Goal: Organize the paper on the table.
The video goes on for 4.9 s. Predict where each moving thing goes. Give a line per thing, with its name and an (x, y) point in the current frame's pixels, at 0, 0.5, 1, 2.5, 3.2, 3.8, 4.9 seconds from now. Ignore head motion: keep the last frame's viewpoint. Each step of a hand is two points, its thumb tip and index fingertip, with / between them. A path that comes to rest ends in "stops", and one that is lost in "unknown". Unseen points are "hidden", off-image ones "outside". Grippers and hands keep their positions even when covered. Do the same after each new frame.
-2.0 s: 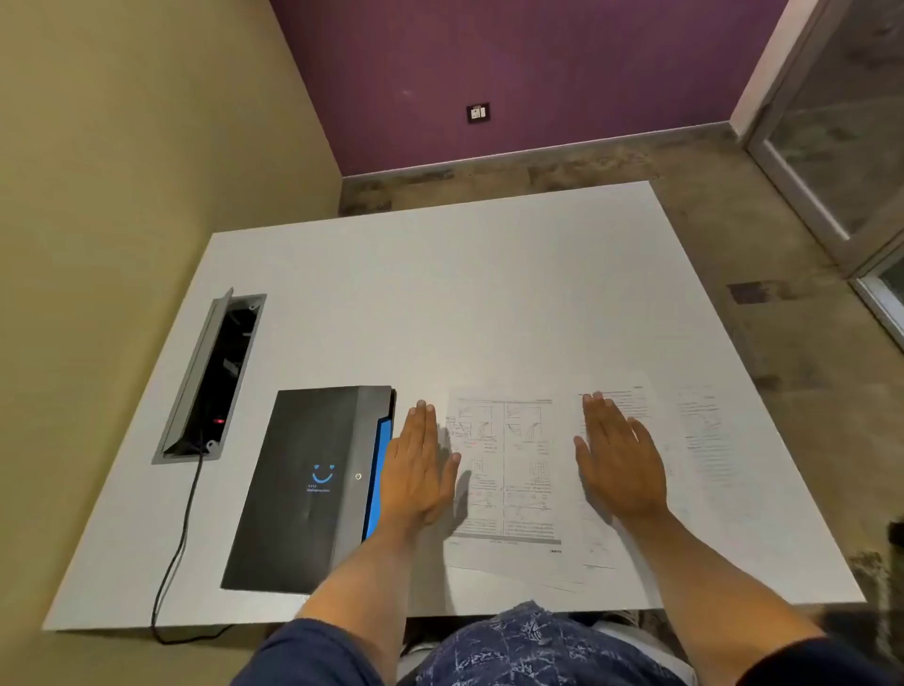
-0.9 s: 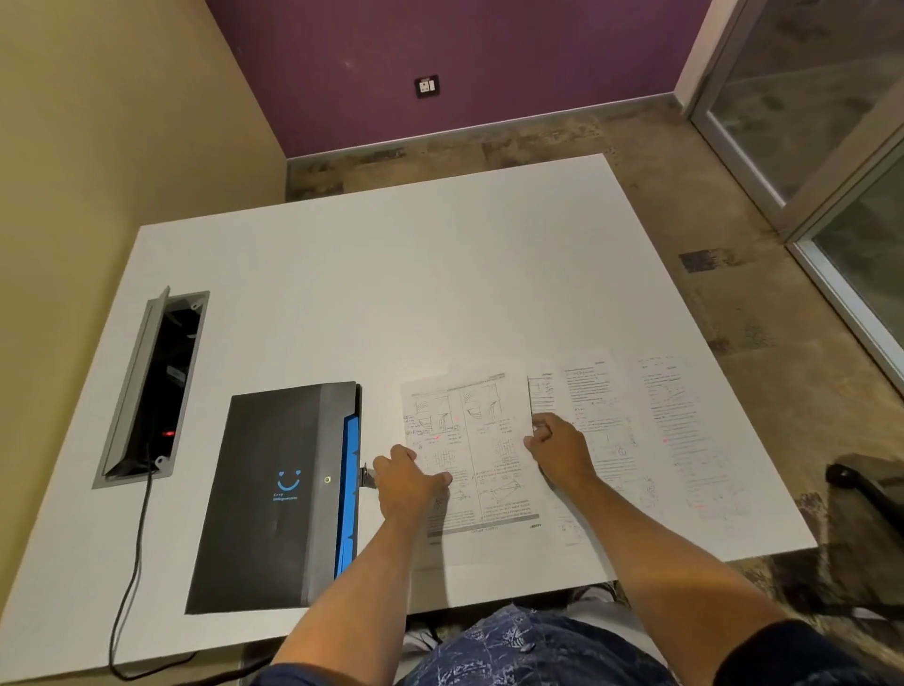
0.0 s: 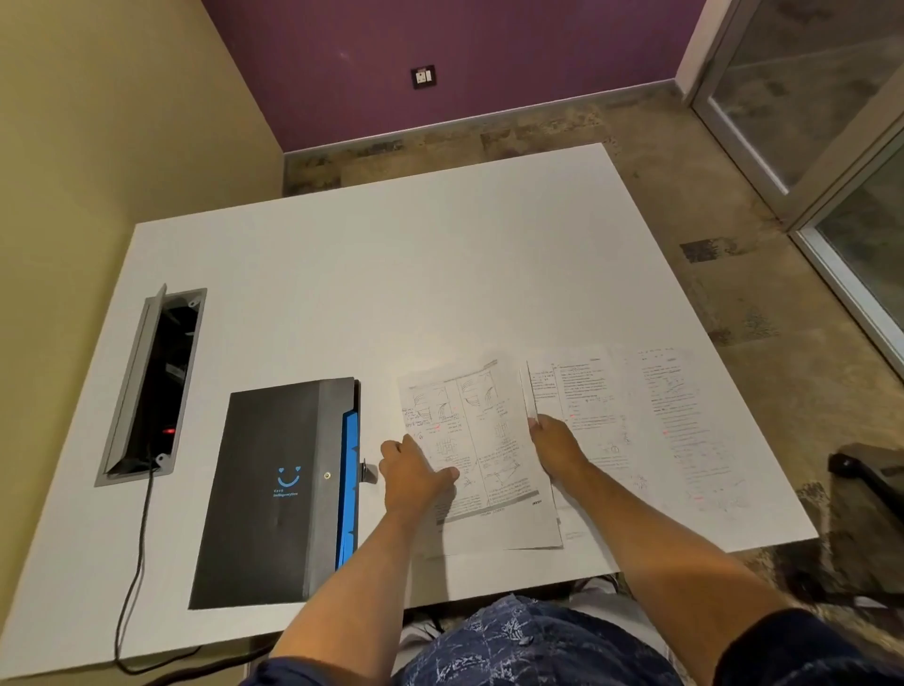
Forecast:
stack of printed papers: (470, 450) (469, 450) (477, 451) (484, 447) (487, 449) (496, 444) (477, 442)
printed sheet with red marks: hidden hidden hidden (591, 432) (594, 434) (598, 435) (566, 441)
left hand: (458, 474)/(419, 450) (461, 489)/(403, 440) (461, 489)/(421, 448) (466, 487)/(418, 435) (468, 489)/(423, 438) (466, 451)/(426, 435) (453, 478)/(414, 428)
right hand: (531, 419)/(520, 431) (567, 432)/(608, 412) (603, 427)/(620, 422) (567, 423)/(588, 406) (609, 436)/(654, 409) (595, 437)/(653, 424) (576, 399)/(566, 399)

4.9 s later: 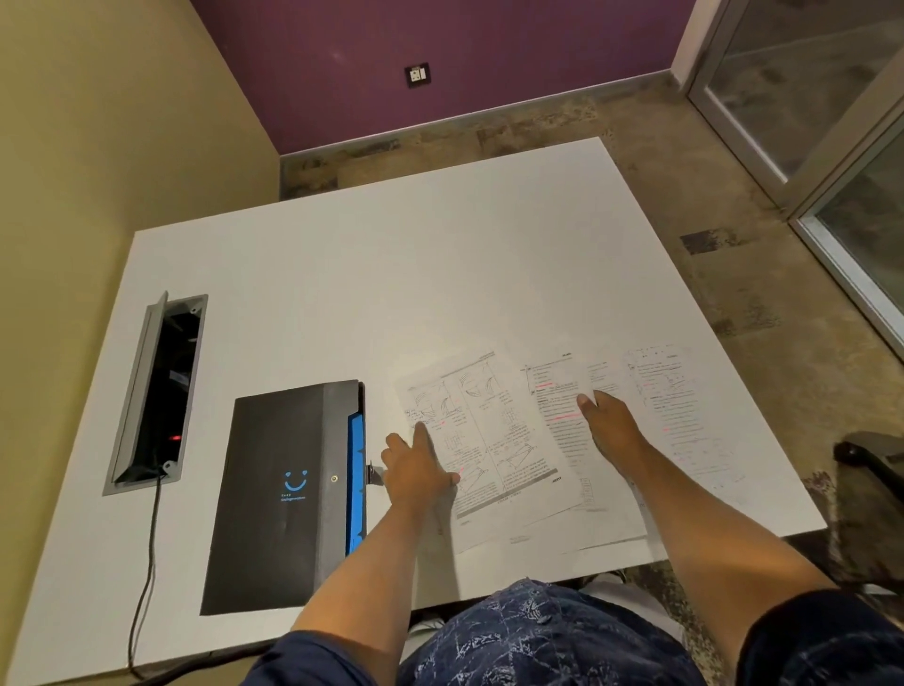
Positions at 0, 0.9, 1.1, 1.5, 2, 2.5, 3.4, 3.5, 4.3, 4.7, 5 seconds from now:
stack of printed papers: (483, 441) (490, 453) (484, 453) (495, 457) (484, 456) (475, 455) (480, 453) (480, 453) (486, 454) (483, 457) (473, 457)
printed sheet with handwritten notes: (678, 421) (678, 421) (678, 421) (678, 421) (678, 421) (678, 421) (678, 421) (678, 421) (644, 439) (625, 444) (611, 447)
printed sheet with dark picture: hidden hidden hidden (596, 414) (596, 414) (594, 440) (568, 440) (562, 440) hidden hidden hidden
left hand: (460, 478)/(420, 429) (468, 478)/(434, 426) (468, 465)/(431, 431) (460, 456)/(433, 446) (444, 464)/(431, 442) (423, 460)/(424, 436) (431, 456)/(422, 438) (433, 453)/(421, 436) (432, 461)/(431, 438) (429, 464)/(431, 446) (416, 466)/(424, 439)
right hand: (581, 396)/(571, 396) (574, 410)/(567, 411) (567, 413)/(566, 395) (523, 435)/(525, 413) (520, 427)/(515, 410) (581, 428)/(645, 406) (572, 418)/(573, 409) (564, 416)/(568, 405) (634, 419)/(698, 409) (631, 428)/(699, 424) (619, 430)/(679, 423)

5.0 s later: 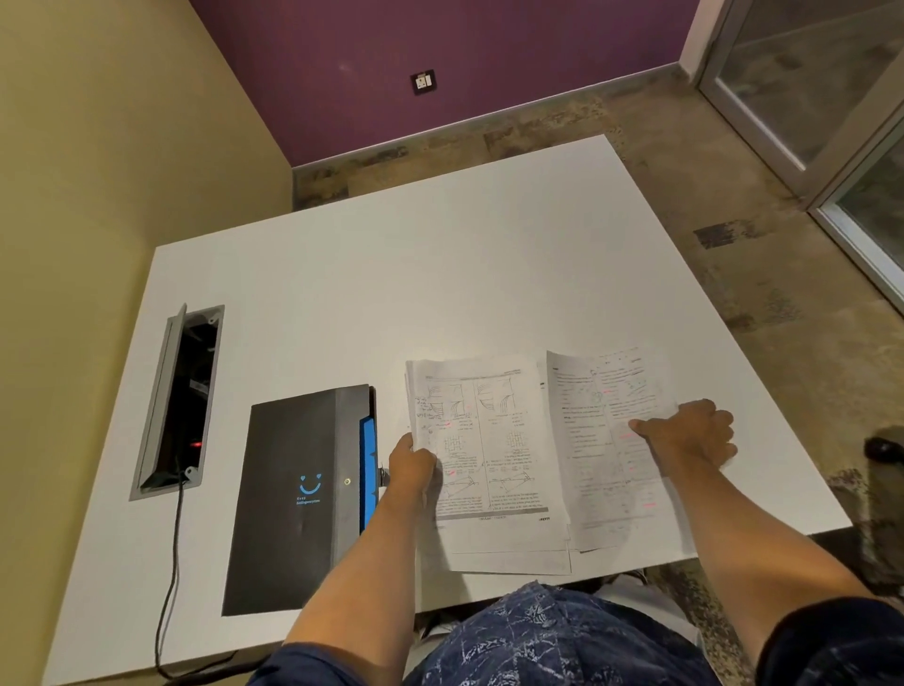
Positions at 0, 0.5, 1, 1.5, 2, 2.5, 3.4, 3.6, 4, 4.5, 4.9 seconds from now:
stack of printed papers: (483, 458) (473, 439) (497, 449) (480, 459) (491, 455) (515, 459) (539, 452) (543, 452) (546, 453) (548, 451) (555, 450)
printed sheet with handwritten notes: (610, 444) (610, 448) (601, 433) (618, 414) (600, 410) (545, 453) hidden hidden hidden hidden hidden
left hand: (427, 468)/(434, 441) (420, 445)/(433, 434) (435, 459)/(446, 431) (420, 466)/(430, 434) (433, 457)/(441, 429) (432, 452)/(436, 440) (453, 475)/(409, 452) (455, 473)/(417, 460) (464, 452)/(449, 463) (467, 453)/(443, 449) (461, 461)/(466, 447)
right hand: (631, 428)/(692, 421) (652, 422)/(666, 418) (615, 401)/(613, 395) (672, 391)/(682, 388) (648, 388)/(645, 379) (596, 427)/(603, 412) (629, 434)/(693, 426) (630, 431)/(692, 424) (629, 428)/(679, 424) (612, 413)/(645, 413) (658, 406)/(652, 404)

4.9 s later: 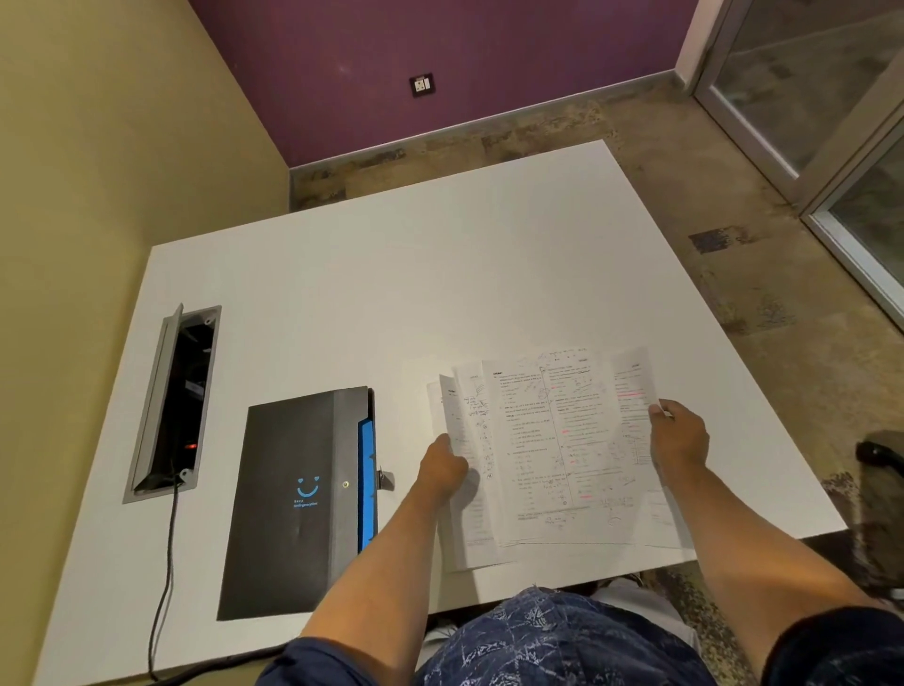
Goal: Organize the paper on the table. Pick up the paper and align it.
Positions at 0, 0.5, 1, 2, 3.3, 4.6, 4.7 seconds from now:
stack of printed papers: (554, 453) (554, 450) (545, 447) (534, 442) (508, 348) (507, 388) (510, 403)
left hand: (460, 464)/(465, 450) (461, 469)/(481, 460) (442, 454)/(443, 454) (466, 444)/(466, 434) (462, 356)/(459, 318) (467, 356)/(459, 347) (467, 364)/(464, 357)
right hand: (656, 409)/(651, 408) (617, 390)/(605, 412) (580, 422)/(582, 414) (552, 423)/(554, 415) (545, 365)/(551, 317) (546, 360)/(549, 341) (548, 343)/(547, 334)

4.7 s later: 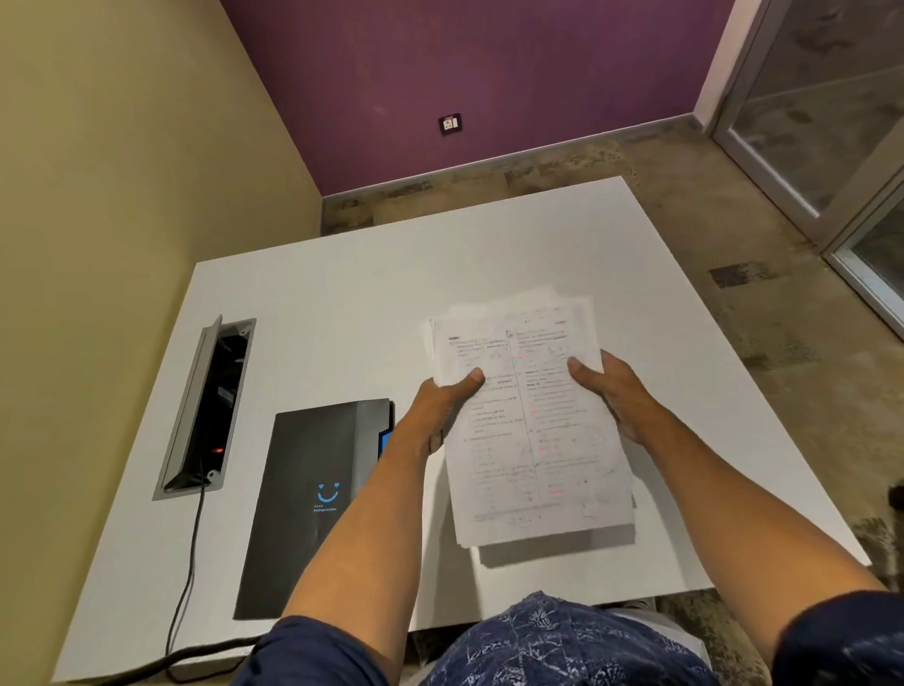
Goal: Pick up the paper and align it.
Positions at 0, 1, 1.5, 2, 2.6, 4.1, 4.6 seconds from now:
stack of printed papers: (528, 417) (519, 380) (521, 388) (528, 423) (508, 414) (553, 481) (538, 484)
left hand: (488, 377)/(485, 372) (489, 361)/(482, 349) (496, 417)/(487, 387) (506, 405)/(495, 391) (488, 413)/(486, 414) (442, 479)/(455, 476) (502, 563)/(483, 451)
right hand: (566, 361)/(565, 354) (550, 391)/(550, 365) (553, 415)/(560, 381) (553, 394)/(549, 370) (575, 413)/(569, 402) (624, 461)/(624, 421) (547, 446)/(541, 399)

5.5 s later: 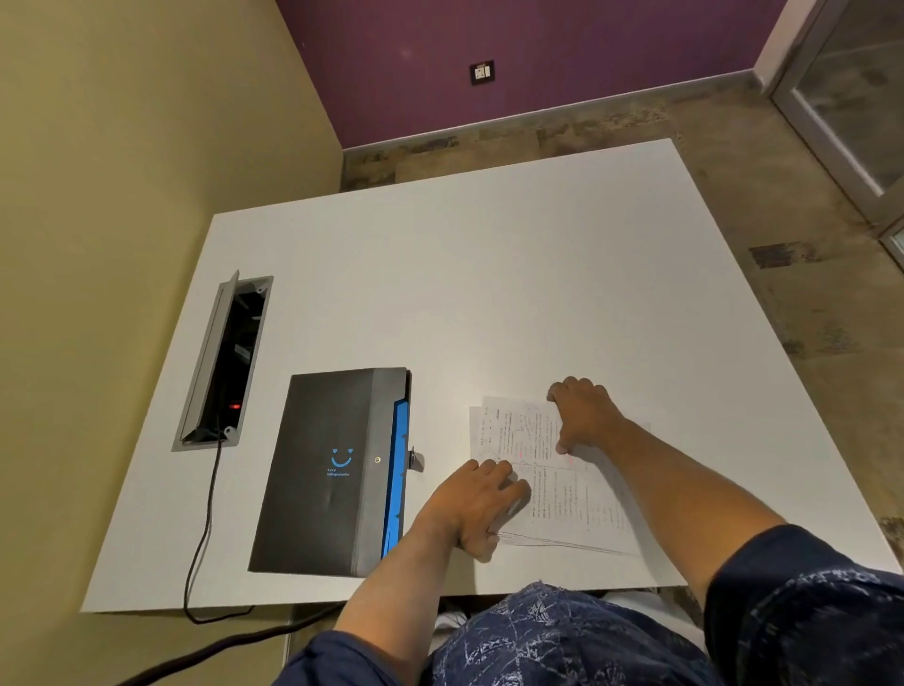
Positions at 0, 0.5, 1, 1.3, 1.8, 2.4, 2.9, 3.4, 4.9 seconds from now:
stack of printed papers: (562, 474) (572, 483) (570, 483) (578, 485) (555, 402) (548, 359) (551, 377) (546, 415) (547, 443)
left hand: (484, 546)/(510, 494) (484, 542)/(508, 497) (485, 536)/(507, 498) (485, 512)/(494, 482) (507, 405)/(494, 411) (519, 380)/(511, 340) (519, 404)/(509, 372) (514, 411)/(503, 398) (482, 447)/(485, 453)
right hand: (558, 452)/(554, 399) (563, 453)/(563, 413) (568, 453)/(565, 412) (564, 448)/(571, 424) (584, 369)/(581, 356) (580, 360)/(582, 316) (577, 394)/(582, 360) (566, 404)/(563, 379) (601, 432)/(609, 425)

